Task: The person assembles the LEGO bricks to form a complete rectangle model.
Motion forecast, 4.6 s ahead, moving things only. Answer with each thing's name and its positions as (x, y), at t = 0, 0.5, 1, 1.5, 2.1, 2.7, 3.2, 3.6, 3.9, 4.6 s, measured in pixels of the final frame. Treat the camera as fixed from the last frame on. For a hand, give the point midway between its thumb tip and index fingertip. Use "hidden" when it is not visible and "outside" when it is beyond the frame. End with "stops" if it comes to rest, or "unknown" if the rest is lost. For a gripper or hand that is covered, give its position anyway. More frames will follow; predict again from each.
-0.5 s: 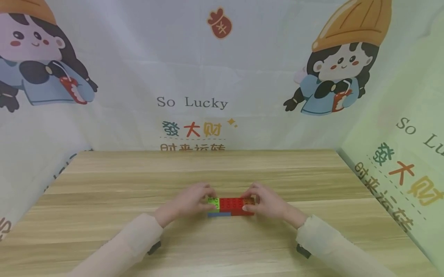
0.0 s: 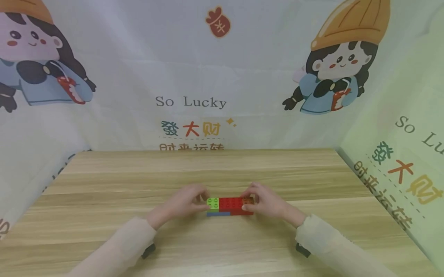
multicolored LEGO brick assembly: (230, 206) (230, 206) (230, 206) (230, 206) (230, 205) (230, 200) (230, 198) (229, 196) (229, 195) (229, 193)
left hand: (206, 199) (205, 200) (205, 200) (206, 199) (206, 197) (207, 196) (207, 194) (205, 192) (206, 191) (205, 187)
right hand: (235, 198) (239, 196) (241, 197) (241, 198) (241, 196) (239, 189) (239, 192) (238, 191) (238, 191) (238, 187)

